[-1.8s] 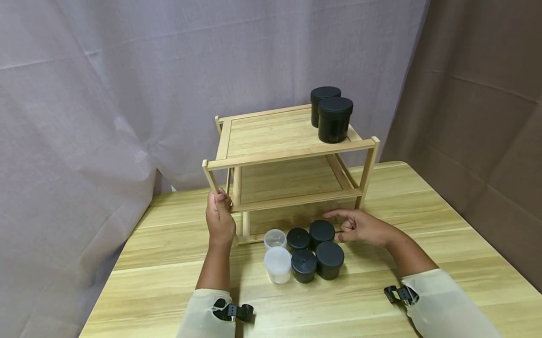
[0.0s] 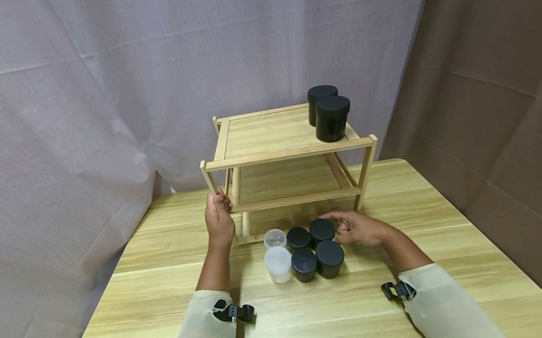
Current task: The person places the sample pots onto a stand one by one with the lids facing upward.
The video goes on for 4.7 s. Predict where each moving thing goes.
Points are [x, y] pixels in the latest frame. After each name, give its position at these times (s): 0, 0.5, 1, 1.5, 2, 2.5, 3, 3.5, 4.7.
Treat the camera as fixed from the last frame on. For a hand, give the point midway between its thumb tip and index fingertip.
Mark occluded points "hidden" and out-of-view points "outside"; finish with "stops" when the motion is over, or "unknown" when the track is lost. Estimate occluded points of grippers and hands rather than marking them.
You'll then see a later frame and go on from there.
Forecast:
black lidded sample pot: [322, 232] [324, 231] [326, 229] [333, 226] [340, 226] [345, 224] [349, 221] [349, 220] [337, 211]
right hand: [335, 229] [335, 229] [337, 226] [343, 223] [350, 223] [354, 221] [357, 218] [357, 216] [347, 209]

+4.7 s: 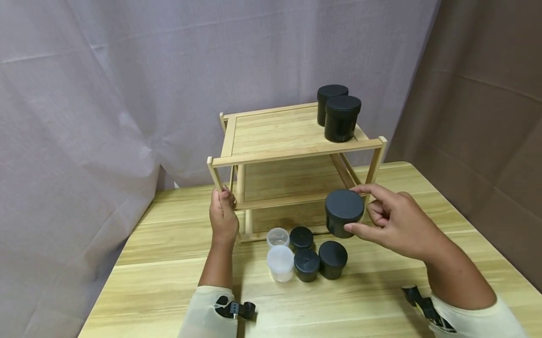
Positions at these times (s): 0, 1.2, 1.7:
black lidded sample pot: [344, 212] [340, 192] [328, 165]
right hand: [354, 210] [352, 186] [341, 160]

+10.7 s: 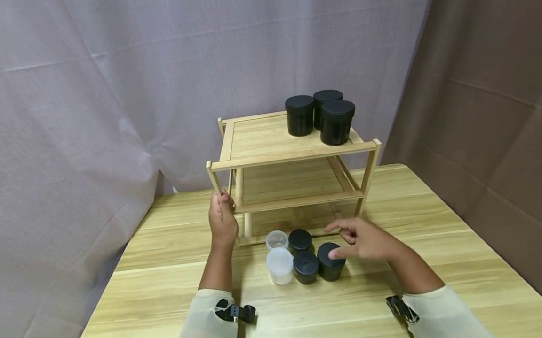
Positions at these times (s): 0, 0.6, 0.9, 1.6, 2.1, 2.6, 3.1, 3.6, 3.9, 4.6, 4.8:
right hand: [335, 243] [340, 248] [342, 252] stops

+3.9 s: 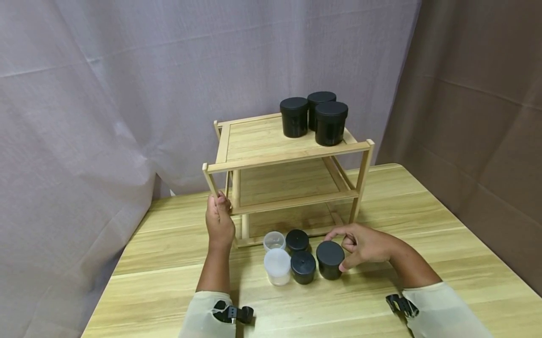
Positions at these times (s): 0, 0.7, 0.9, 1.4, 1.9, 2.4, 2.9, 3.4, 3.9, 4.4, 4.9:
black lidded sample pot: [329, 259] [331, 258] [331, 257] [331, 254] [330, 248] [329, 244] [331, 235] [330, 229] [330, 221] [331, 210] [332, 194]
right hand: [340, 255] [341, 253] [341, 252] [341, 249] [338, 244] [337, 239] [338, 231] [338, 224] [337, 216] [339, 205] [344, 188]

